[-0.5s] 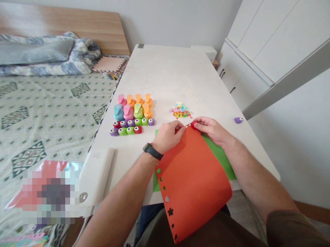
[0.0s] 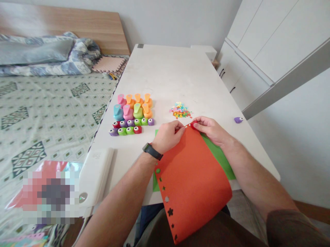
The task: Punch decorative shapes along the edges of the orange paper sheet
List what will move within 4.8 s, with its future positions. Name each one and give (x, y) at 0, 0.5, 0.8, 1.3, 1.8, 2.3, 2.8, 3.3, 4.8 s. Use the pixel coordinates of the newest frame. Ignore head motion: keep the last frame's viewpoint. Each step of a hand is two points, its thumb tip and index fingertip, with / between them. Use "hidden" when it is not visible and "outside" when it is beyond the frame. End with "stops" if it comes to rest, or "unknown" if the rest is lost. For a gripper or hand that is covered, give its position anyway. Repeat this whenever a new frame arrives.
small red craft punch: (194, 126) (194, 125) (193, 125) (190, 127) (189, 128) (190, 128) (190, 127) (192, 123) (190, 113)
left hand: (185, 129)/(184, 131) (185, 129)/(184, 132) (188, 129)/(184, 131) (196, 132)/(189, 131) (195, 134)/(185, 136) (196, 134)/(185, 139) (195, 135)/(185, 136) (185, 131)/(185, 134) (185, 133)/(185, 134)
right hand: (193, 125)/(193, 124) (191, 125)/(193, 124) (190, 126)/(191, 125) (188, 131)/(188, 127) (188, 133)/(187, 129) (189, 134)/(187, 129) (187, 133)/(187, 129) (192, 123)/(192, 122) (188, 111)/(189, 112)

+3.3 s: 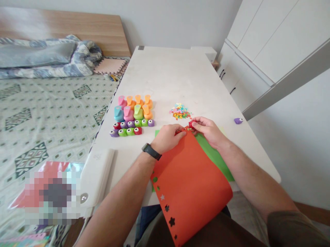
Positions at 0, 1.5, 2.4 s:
small red craft punch: (192, 124) (190, 114) (191, 114)
right hand: (191, 124)/(191, 124) (188, 112)/(189, 113) (191, 111)/(191, 113)

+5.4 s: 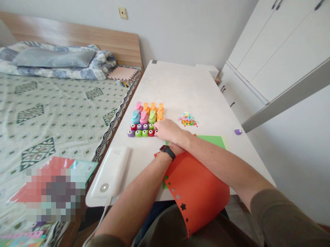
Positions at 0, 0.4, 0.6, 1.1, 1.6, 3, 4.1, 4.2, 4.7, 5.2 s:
orange paper sheet: hidden hidden (195, 183) (197, 184) (200, 183) (208, 167) stops
small purple craft punch: (238, 132) (238, 132) (238, 132) (238, 132) (224, 132) (206, 124) (202, 127) (202, 127) (201, 130) (200, 130)
right hand: (156, 133)/(157, 132) (171, 123)/(172, 119) (204, 118)/(206, 115) (240, 130)/(242, 130) (225, 132)/(223, 131) (204, 124)/(201, 119) (199, 131)/(196, 128) (199, 130)/(195, 127) (198, 133)/(194, 130) (197, 135)/(194, 133)

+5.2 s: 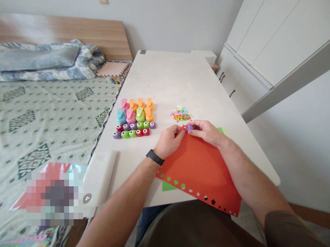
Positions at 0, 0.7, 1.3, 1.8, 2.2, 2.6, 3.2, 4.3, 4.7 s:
left hand: (186, 131)/(184, 134) (186, 132)/(184, 135) (190, 131)/(185, 136) (192, 134)/(184, 137) (192, 135)/(184, 136) (187, 133)/(185, 135) (186, 131)/(185, 124) stops
right hand: (188, 133)/(186, 130) (188, 133)/(186, 131) (187, 134)/(186, 132) (190, 135)/(185, 133) (188, 134)/(185, 130) (191, 123)/(189, 122) (195, 118)/(188, 121) stops

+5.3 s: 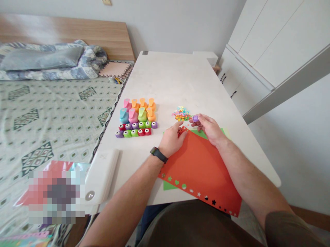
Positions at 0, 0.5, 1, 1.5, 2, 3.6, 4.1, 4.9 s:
small purple craft punch: (195, 119) (195, 119) (194, 118) (197, 117) (198, 115) (154, 128) (153, 131) (154, 131)
left hand: (186, 132)/(184, 123) (186, 133)/(185, 137) (187, 134)/(183, 140) stops
right hand: (200, 114)/(193, 120) (198, 115)/(193, 118) (196, 114)/(192, 118) (200, 113)/(196, 116) (202, 112)/(196, 115) (154, 133)/(152, 129) (152, 132)/(153, 130) (149, 105)/(153, 103)

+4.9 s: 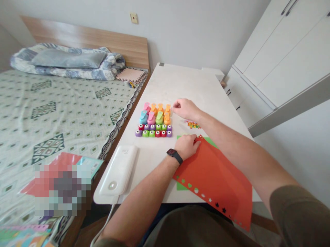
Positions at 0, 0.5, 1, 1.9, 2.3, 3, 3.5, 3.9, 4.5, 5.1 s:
orange paper sheet: (212, 176) (209, 176) (208, 175) (213, 161) stops
large pink lever punch: (147, 108) (147, 106) (143, 104) (215, 121) (211, 125) (210, 127) (207, 131) stops
left hand: (200, 142)/(196, 144) (197, 141)/(197, 143) (197, 140)/(199, 140) (199, 134)/(193, 140) (202, 135)/(196, 141) stops
right hand: (171, 110)/(174, 109) (144, 103)/(152, 102) (139, 103)/(142, 102) (224, 115)/(223, 118) (218, 121)/(216, 121) (218, 122)/(216, 124) (214, 126)/(212, 126) (212, 128)/(209, 125) (211, 127)/(206, 132) (211, 126)/(204, 126)

